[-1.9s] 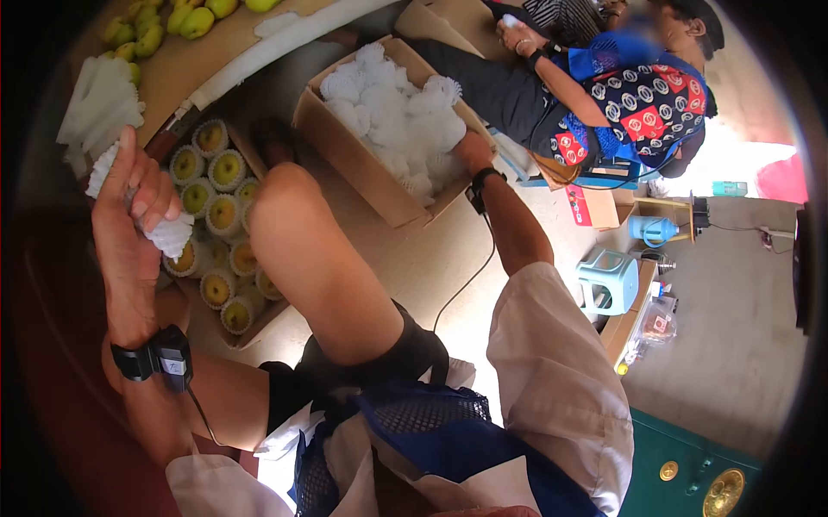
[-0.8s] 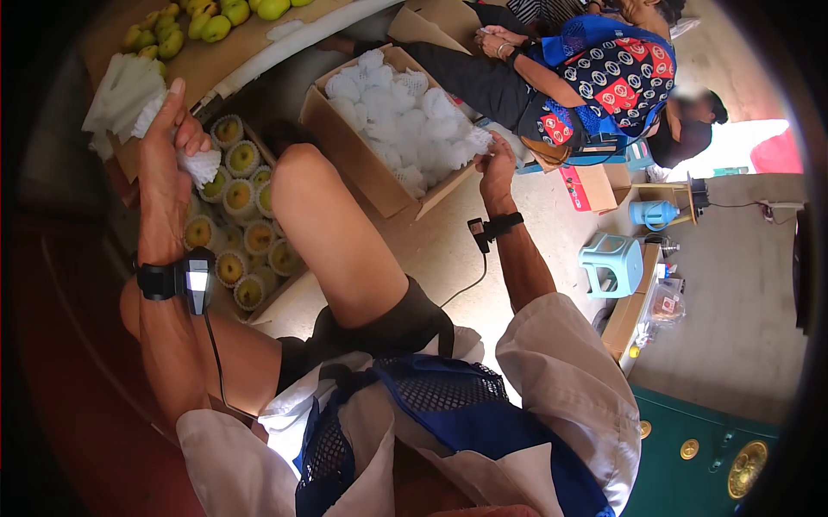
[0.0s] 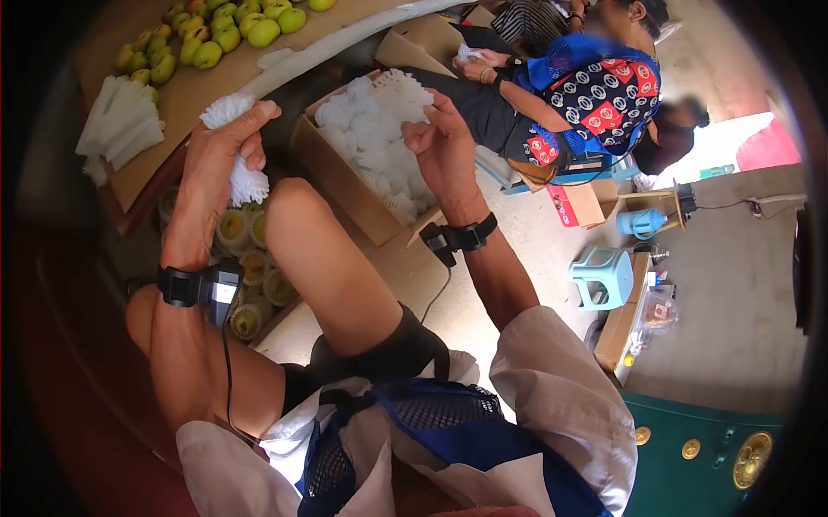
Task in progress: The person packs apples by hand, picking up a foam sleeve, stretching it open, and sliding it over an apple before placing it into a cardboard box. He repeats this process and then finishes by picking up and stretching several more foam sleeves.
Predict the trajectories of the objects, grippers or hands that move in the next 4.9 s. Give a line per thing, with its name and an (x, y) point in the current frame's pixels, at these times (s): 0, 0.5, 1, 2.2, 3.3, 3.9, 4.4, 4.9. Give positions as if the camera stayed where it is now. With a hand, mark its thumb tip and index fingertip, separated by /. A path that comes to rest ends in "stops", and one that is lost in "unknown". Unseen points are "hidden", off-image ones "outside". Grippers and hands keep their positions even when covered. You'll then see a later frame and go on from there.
white foam net sleeve: (241, 153) (238, 154) (221, 162) (208, 166) (220, 153) (197, 161) (190, 164) (198, 156)
white foam net sleeve: (402, 97) (287, 90) (257, 101) (252, 117) (264, 108) (269, 103) (237, 124) (253, 131)
left hand: (269, 104)/(273, 114) (262, 108)/(268, 116) (234, 121)/(235, 118) (229, 139)/(225, 132) (246, 141)/(231, 135) (215, 135)/(212, 133) (209, 134)/(201, 130) (225, 143)/(208, 139)
right hand: (431, 111)/(426, 95) (323, 100)/(317, 84) (299, 108)/(288, 97) (273, 116)/(277, 102) (257, 120)/(264, 122) (290, 113)/(293, 110) (262, 141)/(265, 144) (256, 114)/(266, 96)

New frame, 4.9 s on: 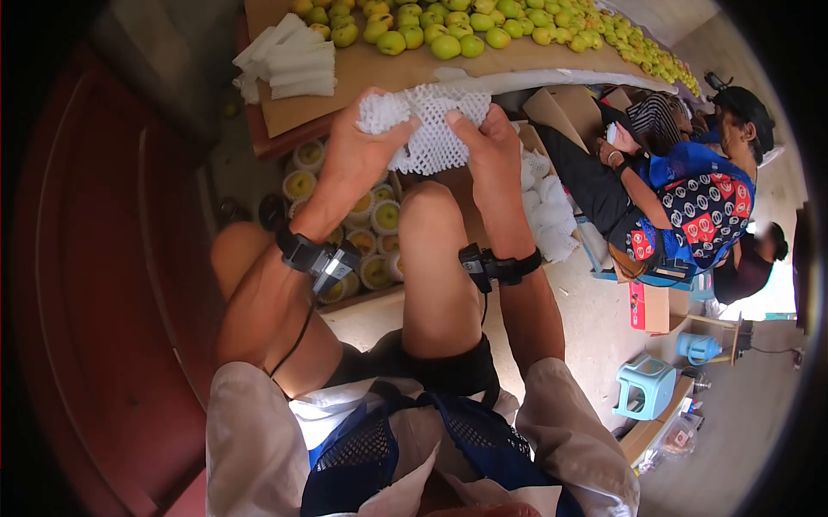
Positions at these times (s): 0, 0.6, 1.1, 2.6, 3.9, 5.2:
white foam net sleeve: (386, 121) (393, 125) (394, 139) (425, 127) (419, 136) (446, 310)
white foam net sleeve: (442, 127) (436, 115) (442, 106) hidden (437, 158) (451, 307)
left hand: (415, 124)/(400, 113) (419, 119)/(409, 106) (412, 114)/(419, 101) (461, 147)/(437, 114) (444, 125)/(451, 124) (461, 333)/(469, 319)
right hand: (452, 114)/(459, 103) (434, 134)/(448, 101) (447, 127)/(454, 104) (401, 166)/(409, 139) (422, 175)/(431, 159) (456, 277)/(461, 269)

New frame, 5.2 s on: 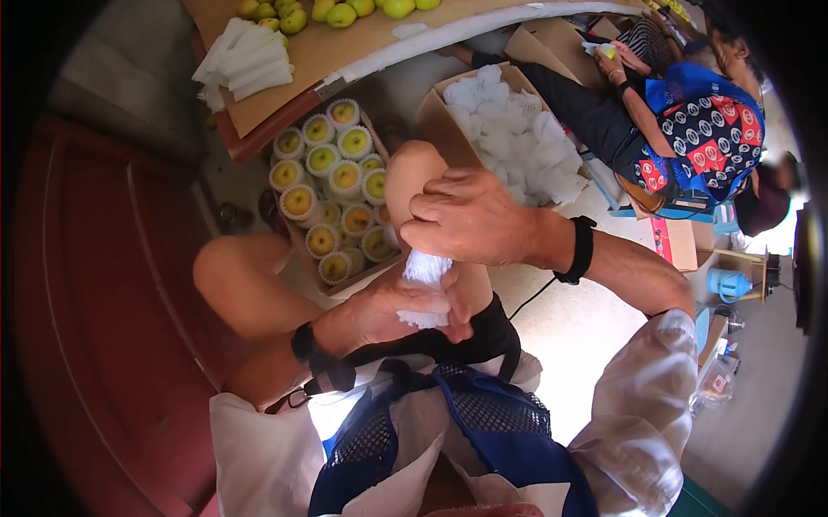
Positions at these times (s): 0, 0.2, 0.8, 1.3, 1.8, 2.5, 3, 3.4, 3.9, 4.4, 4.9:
white foam net sleeve: (424, 278) (427, 280) (425, 264) (428, 311) (435, 313) (380, 168) (319, 51) (315, 38) (311, 24) (296, 44) (296, 44)
white foam net sleeve: (430, 274) (434, 276) (430, 264) (434, 309) (443, 310) (389, 163) (325, 47) (324, 37) (322, 28) (312, 40) (312, 40)
white foam net sleeve: hidden hidden hidden hidden hidden hidden hidden hidden (556, 152) (560, 143) (501, 111)
left hand: (439, 303)/(454, 284) (449, 316)/(457, 295) (386, 266)/(399, 239) (410, 278)/(443, 252) (432, 271)/(448, 250) (406, 201)/(378, 180) (323, 72)/(297, 61) (314, 38)/(299, 20) (343, 31)/(319, 14) (394, 81)/(378, 62) (445, 112)/(446, 108)
right hand: (432, 241)/(435, 232) (439, 242)/(443, 233) (423, 281)/(415, 263) (410, 356)/(387, 347) (428, 368)/(411, 368) (393, 164)/(388, 134) (419, 119)/(433, 66) (509, 177)/(520, 153) (563, 167)/(568, 153) (563, 149)/(567, 142) (509, 118)/(511, 108)

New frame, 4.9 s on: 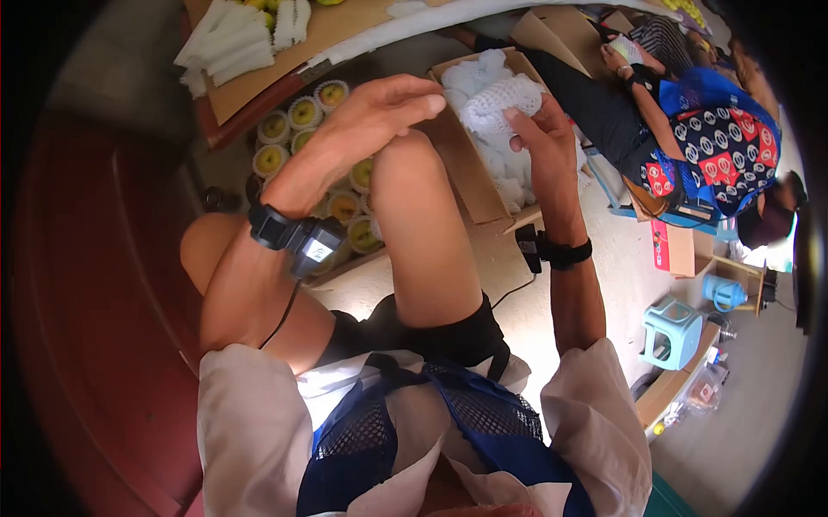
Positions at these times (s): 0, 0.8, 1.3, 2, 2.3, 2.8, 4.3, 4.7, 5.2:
white foam net sleeve: (502, 103) (421, 92) (446, 78) (396, 81) (379, 75) (401, 64) (343, 75) (347, 90) (365, 100)
left hand: (437, 102)/(439, 97) (379, 94)/(362, 83) (402, 92)/(387, 80) (345, 55)/(348, 56) (336, 55)/(329, 55) (353, 55)/(336, 50) (340, 62)/(353, 54) (335, 56)/(384, 54) (350, 44)/(398, 68)
right hand: (510, 112)/(513, 100) (450, 93)/(466, 74) (465, 82)/(471, 68) (446, 105)/(430, 110) (446, 78)/(435, 74) (422, 64)/(423, 52) (371, 103)/(379, 67) (368, 118)/(348, 113) (376, 139)/(367, 139)

